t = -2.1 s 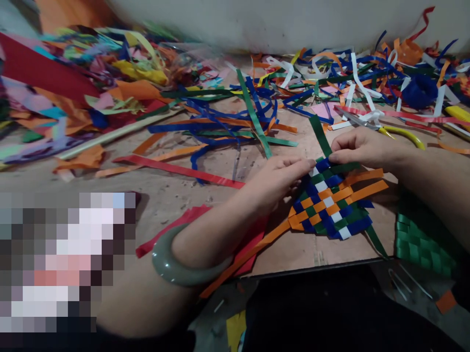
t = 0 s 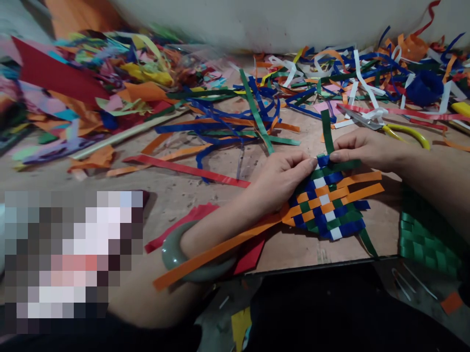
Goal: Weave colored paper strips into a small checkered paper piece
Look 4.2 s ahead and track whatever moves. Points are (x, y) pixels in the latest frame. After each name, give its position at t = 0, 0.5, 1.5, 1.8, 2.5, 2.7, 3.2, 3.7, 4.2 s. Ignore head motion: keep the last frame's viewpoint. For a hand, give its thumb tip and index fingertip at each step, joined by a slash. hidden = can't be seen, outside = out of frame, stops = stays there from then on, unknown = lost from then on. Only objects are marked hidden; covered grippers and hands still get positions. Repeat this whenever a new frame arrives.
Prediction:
checkered woven paper piece: (325, 199) (323, 196) (324, 186) (324, 189) (327, 183) (336, 160) (323, 82) (300, 107) (287, 101)
left hand: (319, 160)/(302, 179) (319, 158)/(306, 175) (319, 142)/(317, 148) (314, 143)/(316, 145) (298, 142)/(309, 142) (306, 154)/(308, 154) (314, 145)/(306, 144) (325, 160)/(315, 166) (323, 149)/(316, 153)
right hand: (319, 161)/(342, 165) (318, 152)/(340, 160) (334, 160)/(324, 148) (335, 156)/(321, 154) (339, 146)/(327, 146) (349, 122)/(339, 126) (330, 143)/(347, 151) (317, 160)/(315, 146) (313, 159)/(323, 163)

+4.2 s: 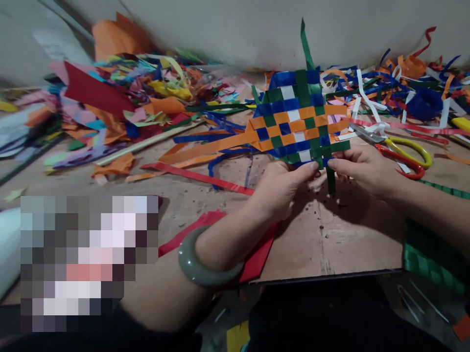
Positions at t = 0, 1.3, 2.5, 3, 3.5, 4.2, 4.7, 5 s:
checkered woven paper piece: (295, 117) (322, 130) (322, 183) (319, 184) stops
scissors with red and yellow handles: (389, 147) (389, 147) (389, 147) (389, 147) (389, 147) (389, 147) (383, 141) (380, 139)
left hand: (328, 161)/(321, 164) (314, 162)/(316, 182) (325, 209)/(334, 186) (333, 212)/(332, 188) (335, 212)/(333, 188) (346, 204)/(340, 187) (349, 208)/(343, 183) (350, 212)/(342, 183)
right hand: (318, 170)/(327, 173) (348, 142)/(365, 144) (350, 173)/(353, 176) (346, 161)/(339, 164) (357, 175)/(347, 182) (350, 176)/(342, 184) unknown

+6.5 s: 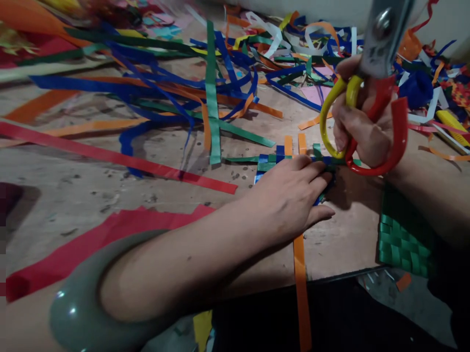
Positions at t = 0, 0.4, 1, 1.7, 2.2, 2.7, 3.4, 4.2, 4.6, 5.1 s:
scissors with red and yellow handles: (372, 80) (361, 89) (350, 91) (346, 92) (344, 92) (361, 87) (366, 82) (369, 106) stops
left hand: (335, 210)/(326, 176) (335, 208)/(327, 177) (335, 208)/(327, 178) (338, 208)/(328, 179) (338, 206)/(328, 179) (339, 207)/(327, 178) (334, 208)/(328, 175) (329, 204)/(318, 187) (266, 143)/(263, 149) (271, 167)/(271, 161)
right hand: (328, 107)/(338, 79) (328, 114)/(334, 82) (323, 115)/(329, 86) unknown

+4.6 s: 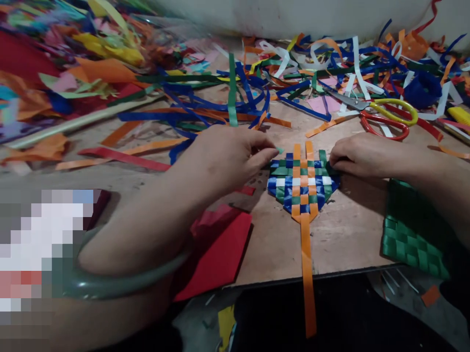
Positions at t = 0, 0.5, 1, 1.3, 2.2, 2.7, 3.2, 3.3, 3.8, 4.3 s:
checkered woven paper piece: (303, 183) (307, 184) (306, 183) (306, 184) (308, 184) (310, 184) (309, 184) (309, 185) (312, 183) (314, 179)
left hand: (277, 152)/(275, 157) (282, 172)/(283, 167) (283, 172)/(279, 174) (279, 173)/(277, 175) (310, 184)/(303, 179) (323, 196)/(310, 177) (321, 193)/(312, 173) (322, 194)/(314, 173) stops
right hand: (333, 166)/(334, 171) (327, 168)/(315, 162) (323, 174)/(317, 168) (321, 176)/(315, 168) (322, 174)/(317, 170) (331, 179)/(329, 169) (329, 177)/(331, 175) (333, 173)/(329, 172) (336, 169)/(335, 171) (336, 158)/(330, 164)

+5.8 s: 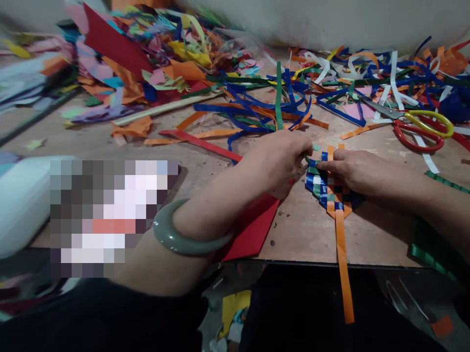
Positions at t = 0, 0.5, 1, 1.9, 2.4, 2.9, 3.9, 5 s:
checkered woven paper piece: (331, 183) (334, 182) (335, 183) (338, 185) (335, 186) (336, 186) (342, 181) (342, 180)
left hand: (296, 160)/(305, 159) (302, 160)/(314, 159) (306, 157)/(309, 168) (313, 163)/(316, 164) unknown
right hand: (329, 173)/(317, 176) (330, 175)/(319, 172) (331, 176)/(317, 173) (337, 173)/(317, 172) (327, 179)/(319, 184) (333, 179)/(315, 177) (340, 167)/(323, 166) (340, 173)/(323, 167)

